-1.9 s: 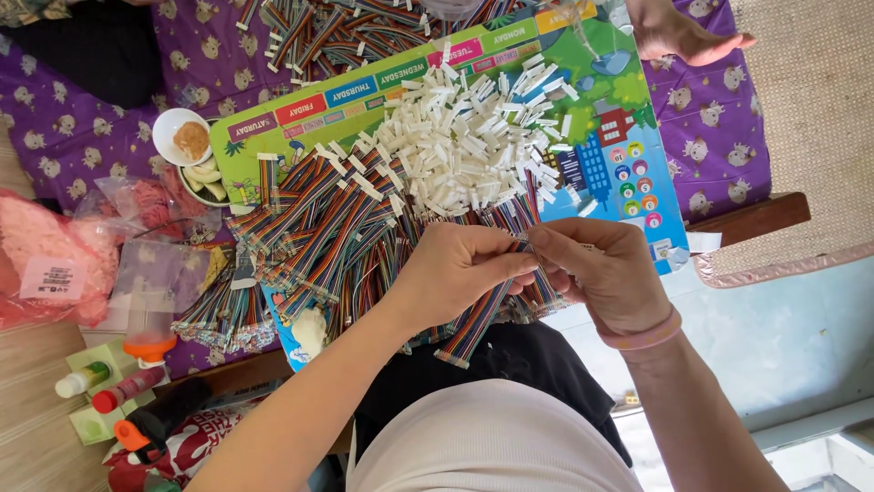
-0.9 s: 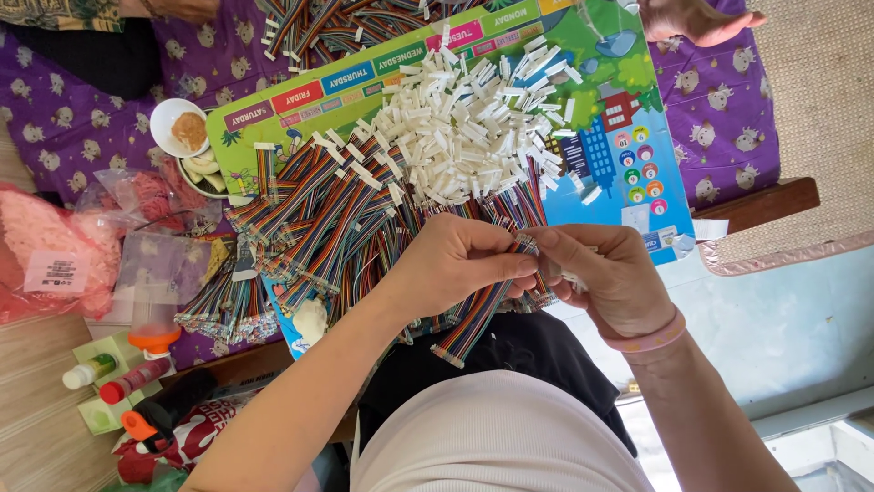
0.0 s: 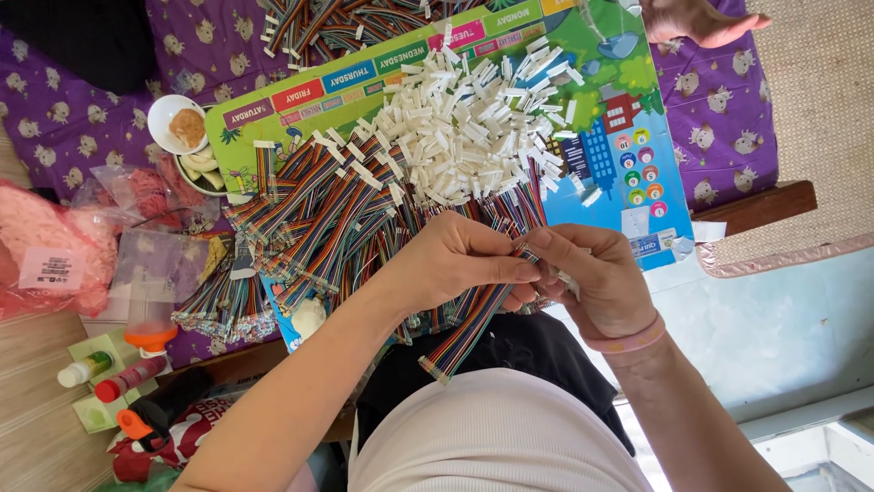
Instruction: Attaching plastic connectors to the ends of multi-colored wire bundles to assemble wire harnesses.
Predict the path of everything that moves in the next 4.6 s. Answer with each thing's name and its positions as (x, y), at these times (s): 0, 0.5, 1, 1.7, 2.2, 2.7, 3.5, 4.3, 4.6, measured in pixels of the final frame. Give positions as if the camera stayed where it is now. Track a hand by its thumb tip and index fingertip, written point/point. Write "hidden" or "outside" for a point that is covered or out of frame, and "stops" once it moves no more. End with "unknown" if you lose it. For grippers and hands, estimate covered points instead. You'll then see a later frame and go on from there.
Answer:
multi-colored ribbon wire: (478, 314) (470, 320) (466, 293) (452, 304) (452, 300) (442, 294) (435, 299) (432, 296) (439, 296)
handful of white connectors: (567, 283) (561, 290) (557, 278) (556, 299) (555, 298) (554, 300) (572, 302) (564, 293) (562, 284)
white plastic connector: hidden hidden hidden (528, 262) (528, 267) (519, 265) (516, 280) (511, 281) (510, 283)
left hand: (533, 276)/(533, 285) (534, 280)/(537, 288) (519, 260)/(520, 269) (520, 272)/(525, 279) (526, 282)/(530, 284) (514, 285)/(516, 291) (502, 293)/(499, 301) (496, 296)/(496, 307) (499, 295)/(497, 310)
right hand: (532, 234)/(522, 238) (527, 236)/(519, 250) (567, 216)/(520, 237) (529, 265)/(514, 268) (523, 254)/(499, 244) (527, 268)/(504, 259) (528, 285)/(516, 271) (515, 282)/(513, 275) (510, 290)/(512, 279)

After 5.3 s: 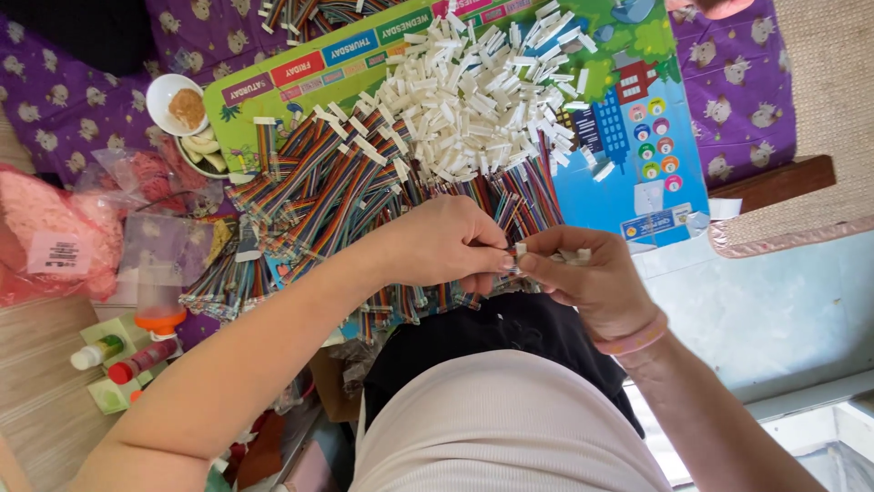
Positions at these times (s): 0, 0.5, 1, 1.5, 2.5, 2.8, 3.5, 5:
multi-colored ribbon wire: (451, 267) (458, 251) (452, 258) (336, 168) stops
multi-colored ribbon wire: hidden hidden hidden hidden (506, 178) (483, 216) (484, 276) (472, 274)
handful of white connectors: (574, 257) (573, 251) (562, 260) (595, 243) (558, 265) (560, 269) (572, 248) (568, 260)
white plastic connector: (520, 257) (519, 250) (509, 248) (397, 164) stops
left hand: (503, 259)/(508, 280) (493, 248)/(487, 271) (492, 245)/(490, 264) (513, 251)/(488, 235) (524, 194)/(535, 199) (505, 153)/(514, 157) (533, 241)/(543, 234) (518, 243)/(525, 248)
right hand: (521, 268)/(522, 254) (520, 255)/(521, 247) (511, 253)/(509, 249) (589, 192)/(557, 199) (514, 259)/(516, 267) (516, 272)/(504, 278) (533, 202)/(524, 211) (557, 208)/(519, 211)

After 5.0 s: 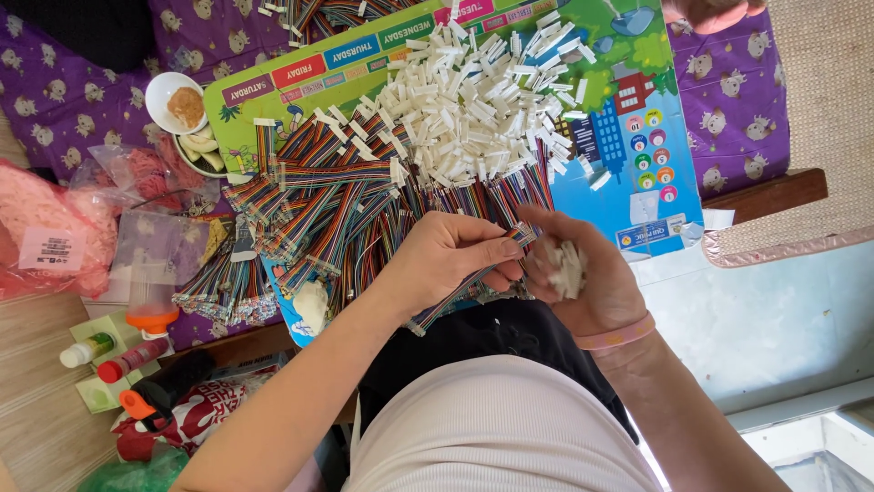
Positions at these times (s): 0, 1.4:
multi-colored ribbon wire: (470, 280) (449, 289)
handful of white connectors: (565, 268) (578, 294)
left hand: (516, 250)/(523, 255) (518, 277)/(514, 290)
right hand: (555, 216)/(518, 218) (540, 260)/(527, 252)

